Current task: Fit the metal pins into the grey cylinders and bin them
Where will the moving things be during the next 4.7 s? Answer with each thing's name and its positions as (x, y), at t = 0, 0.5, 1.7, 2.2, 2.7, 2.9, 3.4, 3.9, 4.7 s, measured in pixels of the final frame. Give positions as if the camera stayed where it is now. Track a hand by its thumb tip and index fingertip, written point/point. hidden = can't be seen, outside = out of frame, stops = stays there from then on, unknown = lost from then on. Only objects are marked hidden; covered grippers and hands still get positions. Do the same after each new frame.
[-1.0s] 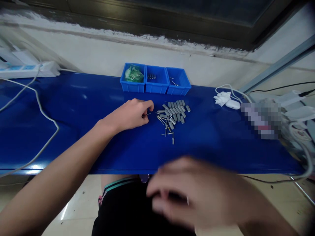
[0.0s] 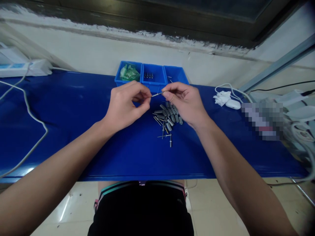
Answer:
thin metal pin: (157, 94) (182, 81) (178, 86) hidden hidden hidden hidden hidden hidden
thin metal pin: hidden hidden (154, 121) (149, 121) (151, 114) (151, 111) (153, 104) (153, 99) (177, 84)
left hand: (150, 98)/(150, 99) (159, 121)/(159, 118) (149, 120)/(149, 120) (145, 122)/(143, 121) (143, 116)/(143, 117) (146, 114)/(145, 114) (149, 101)/(145, 107) (147, 100)/(148, 106) (157, 110)/(157, 107)
right hand: (162, 91)/(163, 91) (189, 71)/(187, 85) (185, 79)/(184, 86) (166, 97)/(165, 100) (151, 118)/(153, 119) (150, 118)/(154, 118) (156, 106)/(157, 107) (156, 97)/(155, 96) (181, 73)/(180, 88)

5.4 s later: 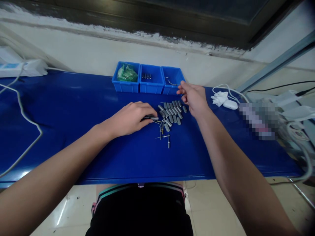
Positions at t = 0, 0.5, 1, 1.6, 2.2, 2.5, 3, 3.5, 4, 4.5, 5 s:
small grey cylinder: (154, 118) (149, 115) (146, 108) (149, 93) (153, 77) stops
thin metal pin: hidden hidden hidden hidden (145, 112) (145, 112) (145, 112) (147, 111) (147, 103) (148, 93) (174, 79)
left hand: (153, 119)/(157, 117) (151, 120)/(157, 113) (143, 108)/(150, 105) (141, 99)/(146, 98) (137, 86)/(138, 84) (139, 92)/(141, 90) (144, 97)/(146, 97) (143, 113)/(149, 109) (142, 106)/(143, 100) (146, 95)/(147, 95) (146, 98)/(149, 99)
right hand: (179, 79)/(179, 88) (175, 81)/(178, 94) (148, 116)/(151, 115) (143, 116)/(142, 113) (151, 83)/(151, 80) (153, 80)/(155, 78) (155, 78)/(156, 78) (150, 68)/(151, 72) (148, 105)/(147, 108) (150, 95)/(148, 96) (175, 78)/(177, 87)

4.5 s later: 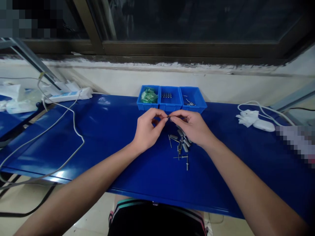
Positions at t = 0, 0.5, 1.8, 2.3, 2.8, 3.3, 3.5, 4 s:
thin metal pin: (168, 117) (192, 103) hidden hidden hidden hidden hidden hidden
left hand: (166, 118)/(166, 118) (166, 121)/(168, 121) (161, 127)/(164, 127) (159, 126)/(165, 129) (156, 128)/(164, 129) (158, 127)/(164, 131) (158, 126)/(163, 131) (158, 129)/(165, 130)
right hand: (169, 118)/(167, 118) (193, 100)/(195, 109) (169, 141)/(172, 140) (169, 135)/(167, 137) (168, 135)/(164, 134) (170, 137)/(166, 134) (170, 137)/(168, 134) (173, 128)/(168, 128)

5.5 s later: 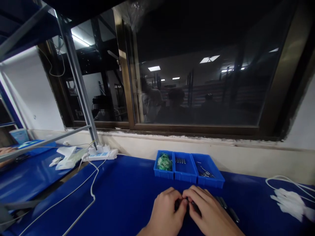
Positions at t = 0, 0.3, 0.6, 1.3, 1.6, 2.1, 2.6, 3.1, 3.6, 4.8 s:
left hand: (182, 201)/(184, 208) (182, 202)/(185, 208) (183, 203)/(186, 207) (184, 204)/(187, 208) (184, 204)/(187, 208) (184, 206)/(188, 208) (184, 207)/(188, 210) (184, 207)/(187, 213) (185, 206)/(188, 209) (180, 189)/(184, 201)
right hand: (193, 200)/(183, 199) (193, 200)/(185, 202) (193, 199)/(185, 201) (193, 198)/(186, 201) (192, 197)/(186, 201) (193, 197)/(185, 199) (193, 197)/(185, 200) (193, 199)/(185, 200) (192, 197)/(186, 199) (190, 187)/(186, 186)

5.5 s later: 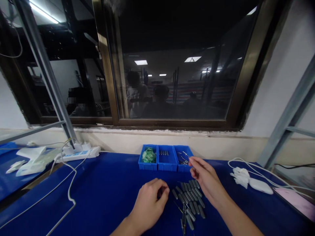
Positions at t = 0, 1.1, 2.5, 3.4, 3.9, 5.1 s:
thin metal pin: (186, 155) (194, 152) hidden hidden hidden hidden
small grey cylinder: (175, 194) (175, 194) hidden (174, 195) (170, 190) (166, 185)
left hand: (166, 188)/(169, 194) (172, 207)/(180, 207) (165, 196)/(171, 195) (163, 191)/(167, 192) (166, 186)/(168, 194) (166, 184)/(168, 192)
right hand: (189, 158)/(188, 161) (197, 155)/(195, 157) (174, 191)/(170, 189) (182, 199)/(166, 194) (177, 196)/(163, 185) (172, 189)/(165, 183)

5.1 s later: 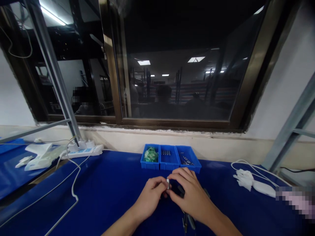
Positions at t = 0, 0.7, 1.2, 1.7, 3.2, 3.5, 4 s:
left hand: (168, 183)/(169, 191) (167, 181)/(169, 186) (168, 184)/(171, 188) (169, 188)/(173, 189) (165, 175)/(169, 176) (163, 175)/(166, 180) (167, 180)/(168, 187)
right hand: (173, 188)/(167, 182) (173, 156)/(173, 154) (173, 151)/(172, 151) (173, 150)/(172, 151) (171, 173)/(169, 178) (172, 175)/(169, 176) (172, 183)/(163, 178)

